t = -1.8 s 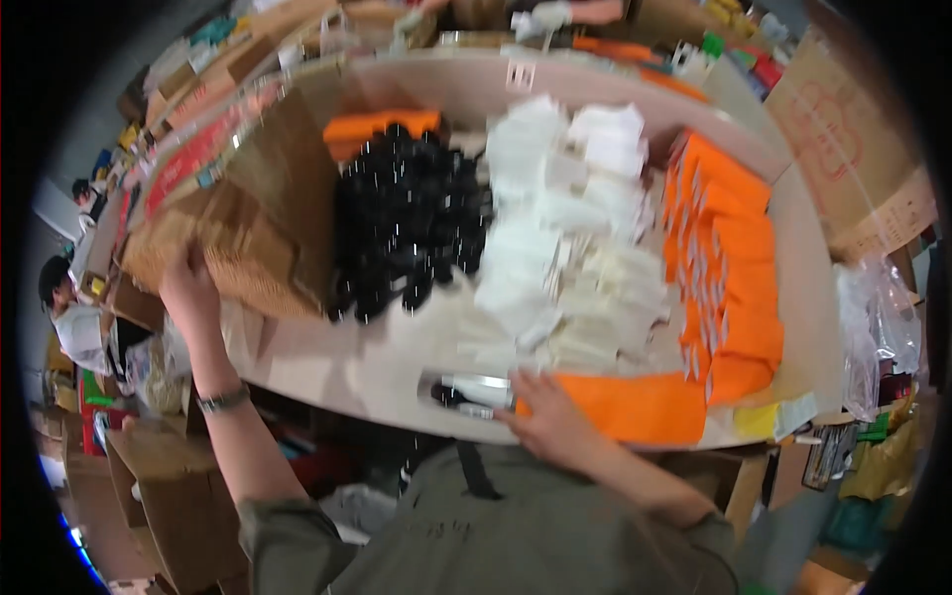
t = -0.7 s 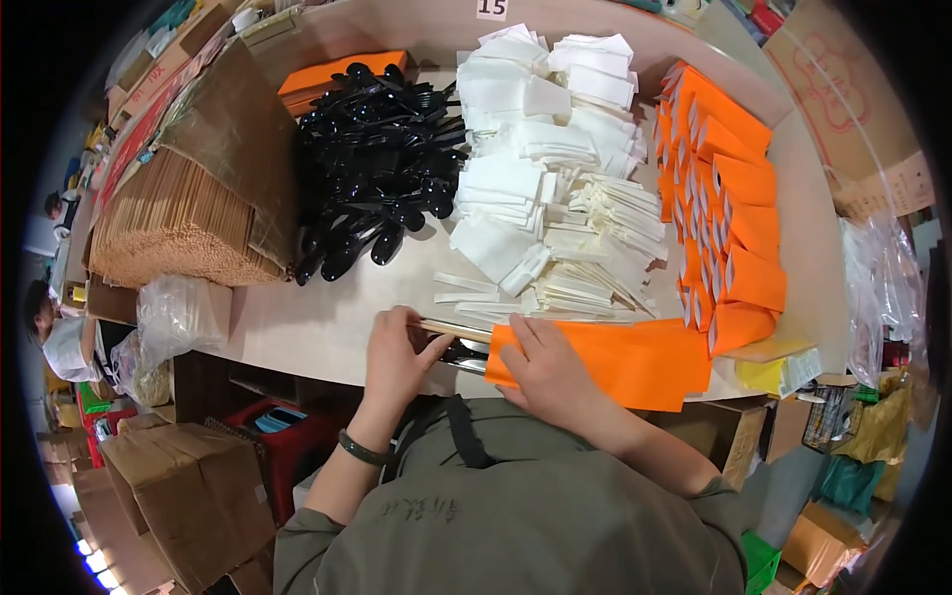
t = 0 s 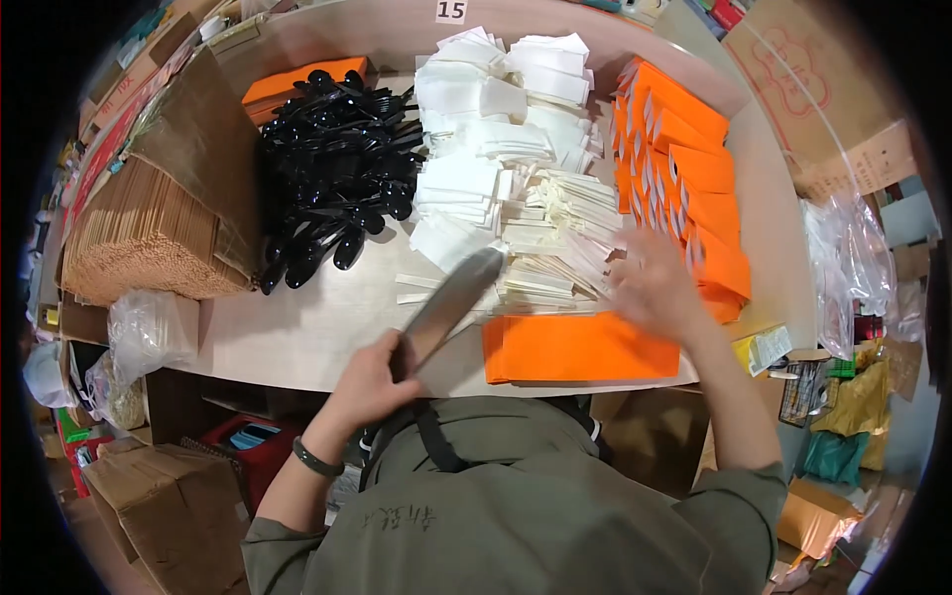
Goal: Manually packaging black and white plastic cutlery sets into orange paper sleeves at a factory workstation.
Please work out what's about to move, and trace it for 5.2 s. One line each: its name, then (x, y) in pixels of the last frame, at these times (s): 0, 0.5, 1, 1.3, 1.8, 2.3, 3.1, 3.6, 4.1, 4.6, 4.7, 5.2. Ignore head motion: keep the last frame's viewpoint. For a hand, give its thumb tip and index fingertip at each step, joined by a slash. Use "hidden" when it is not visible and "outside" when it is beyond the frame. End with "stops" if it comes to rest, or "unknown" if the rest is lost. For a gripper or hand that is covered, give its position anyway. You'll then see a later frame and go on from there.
metal scoop: (449, 309) (458, 322) (434, 363) (413, 360) stops
orange paper sleeve: (580, 348) (584, 346) (559, 349) (559, 349) (559, 349) (559, 349) (562, 349) (570, 346) (574, 349) (578, 347) (567, 344) (564, 355)
pair of wooden chopsticks: hidden hidden hidden hidden hidden hidden hidden hidden hidden hidden (123, 266) (417, 358)
black plastic spoon: hidden hidden hidden hidden hidden (329, 263) (313, 255) (354, 309) (401, 365) stops
white napkin and wrapped toothpick: hidden hidden hidden hidden (451, 241) (398, 362) (411, 352) (411, 352) (411, 352) (411, 352) (411, 352) hidden
left hand: (423, 386)/(412, 355) (420, 375)/(410, 341) (417, 379)/(406, 327) (325, 321)/(317, 298) (338, 279)/(331, 267) (322, 287)/(316, 274) (312, 282)/(311, 271) (374, 346)/(379, 333) (181, 206)/(173, 211) (129, 270)/(128, 255) (150, 330)/(152, 319) (387, 359)/(373, 351)
right hand: (594, 311)/(614, 293) (496, 352)/(517, 355) (524, 269)/(527, 260) (549, 259)/(557, 253) (466, 273)/(468, 269) (434, 364)/(443, 361) (464, 364)/(461, 349) (467, 368)/(462, 352) (469, 385)/(449, 369) (483, 385)/(462, 367) (478, 387)/(453, 368) (472, 392)/(448, 366)

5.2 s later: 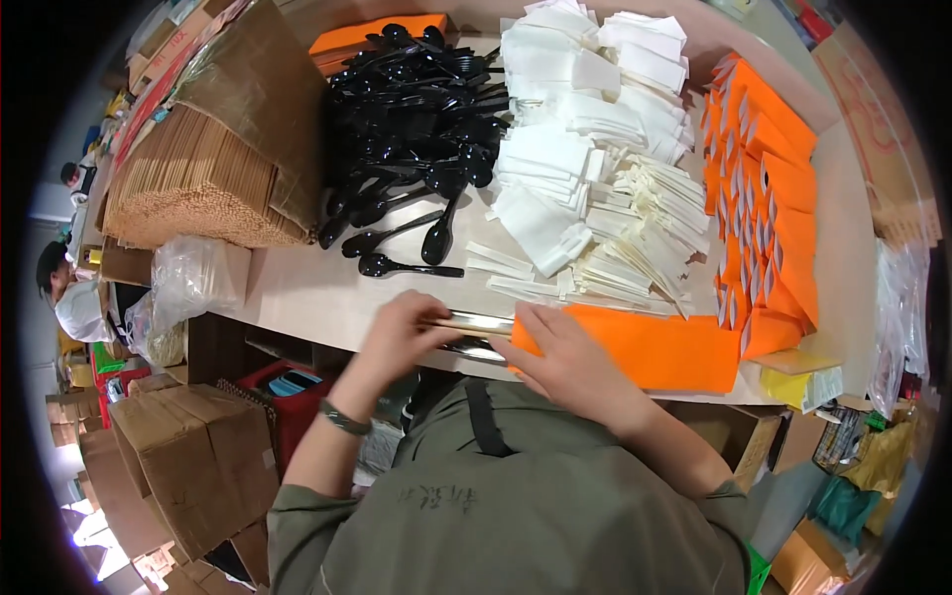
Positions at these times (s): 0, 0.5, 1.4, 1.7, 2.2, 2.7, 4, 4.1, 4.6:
metal scoop: (476, 335) (492, 324) (522, 314) (490, 351) (475, 339) stops
orange paper sleeve: (628, 350) (626, 346) (792, 287) stops
orange paper sleeve: hidden hidden (666, 348) (648, 348) (623, 355) (623, 355) (641, 351) stops
black plastic spoon: (406, 268) (406, 268) (406, 268) (406, 268) (406, 268) (418, 267) (483, 343) stops
white napkin and wrapped toothpick: hidden hidden hidden hidden hidden (543, 225) (478, 327) (474, 328) (500, 324)
left hand: (444, 325)/(431, 315) (490, 348)/(486, 295) (472, 360)/(458, 323) (450, 369)/(457, 327) (386, 302)/(384, 278) (411, 281)/(405, 267) (291, 252)/(302, 230) (199, 180)/(202, 174) (168, 167)/(168, 167)
right hand: (527, 372)/(508, 342) (541, 370)/(529, 333) (559, 343)/(569, 344) (528, 350)/(539, 345) (678, 279)/(689, 283) (558, 256)/(563, 257) (506, 372)/(489, 348) (501, 372)/(485, 348) (531, 374)/(518, 351)

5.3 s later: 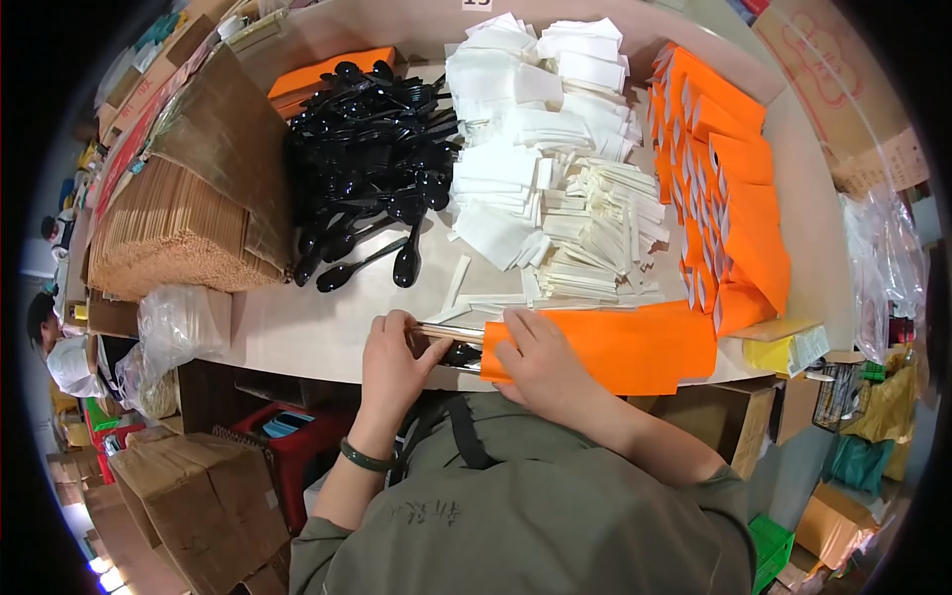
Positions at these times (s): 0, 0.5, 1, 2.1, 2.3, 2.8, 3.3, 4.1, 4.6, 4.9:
metal scoop: (458, 348) (466, 350) (472, 323) (542, 316) (550, 354) (490, 322) (471, 328) (446, 353) stops
orange paper sleeve: (586, 353) (649, 342) (750, 267) (746, 287) (746, 287) (746, 287) (746, 287) hidden hidden hidden
orange paper sleeve: hidden hidden (625, 351) (625, 351) (625, 351) (630, 340) (630, 344) (591, 352) stops
black plastic spoon: (359, 265) (359, 265) (359, 265) (359, 265) (359, 265) (359, 265) (359, 265) (359, 265) (368, 274) (384, 290)
white napkin and wrapped toothpick: hidden hidden hidden hidden hidden hidden hidden hidden (518, 240) (452, 250)
left hand: (441, 341)/(422, 328) (431, 346)/(437, 313) (431, 372)/(411, 338) (506, 376)/(481, 354) (510, 415)/(508, 368) (449, 366)/(434, 332) (416, 370)/(415, 324) (373, 318)/(367, 296) (363, 286)/(362, 281) (373, 304)/(373, 297)
right hand: (502, 379)/(500, 351) (502, 364)/(497, 357) (737, 317)/(745, 226) (683, 256)/(668, 192) (615, 334)/(611, 286) (537, 344)/(561, 343) (499, 353)/(513, 356) (603, 256)/(614, 258) (534, 267)/(541, 263) (474, 285)/(484, 277)

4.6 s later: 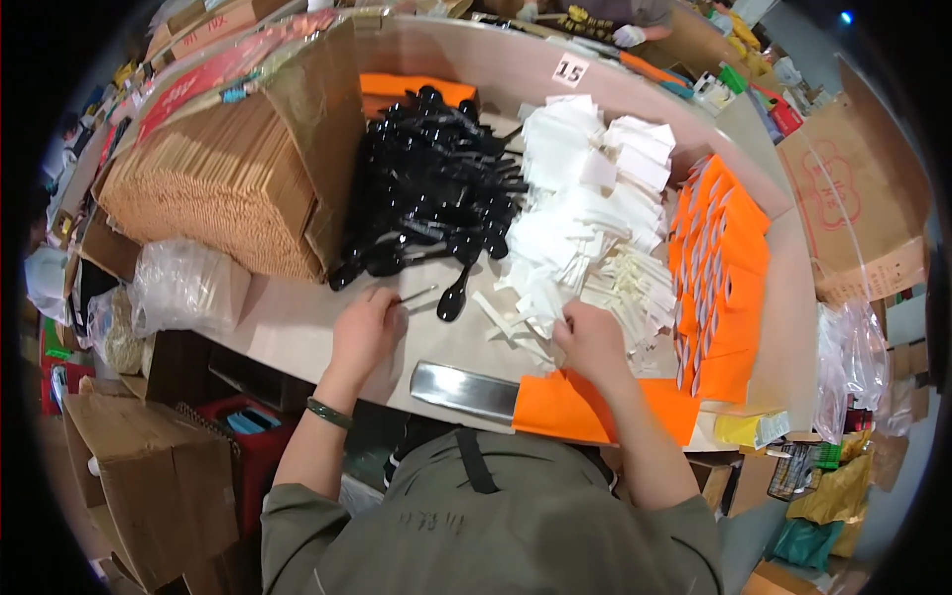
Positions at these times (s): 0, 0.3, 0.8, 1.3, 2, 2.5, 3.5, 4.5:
metal scoop: (466, 393) (466, 393) (466, 393) (466, 393) (466, 393) (466, 393) (494, 397) (508, 408)
orange paper sleeve: (602, 414) (602, 414) (602, 414) (621, 412) (620, 408) (610, 402) (606, 401) (729, 376)
black plastic spoon: (405, 297) (420, 317) (444, 353) (459, 392) (459, 392) (459, 392) hidden hidden
white napkin and wrapped toothpick: (546, 302) (501, 297) (456, 388) (476, 384) (476, 384) (476, 384) hidden hidden
left hand: (396, 307)/(395, 302) (407, 328)/(407, 321) (424, 363)/(422, 359) (377, 313)/(375, 306) (260, 155)/(250, 152) (316, 353)/(320, 357) (473, 401)/(487, 359) (457, 435)/(471, 385)
right hand: (560, 329)/(566, 327) (524, 334)/(534, 329) (478, 401)/(489, 397) (506, 424)/(493, 404) (506, 423)/(494, 403) (521, 425)/(508, 401) (540, 413)/(533, 394) (535, 402)/(543, 405)

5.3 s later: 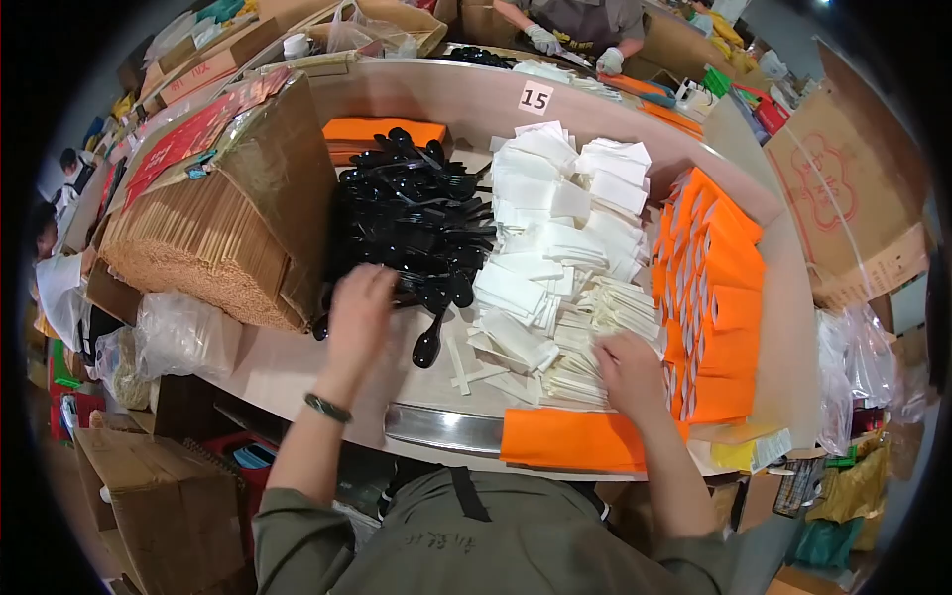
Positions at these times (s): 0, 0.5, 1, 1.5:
orange paper sleeve: (583, 442) (583, 442) (583, 442) (602, 445)
white napkin and wrapped toothpick: hidden (520, 304) (439, 431) (475, 415)
left hand: (391, 307)/(400, 288) (382, 315)/(380, 303) (386, 373)/(388, 363) (440, 427)/(443, 423)
right hand: (593, 352)/(598, 346) (534, 314)/(539, 312) (464, 438)/(472, 432) (489, 462)/(474, 441)

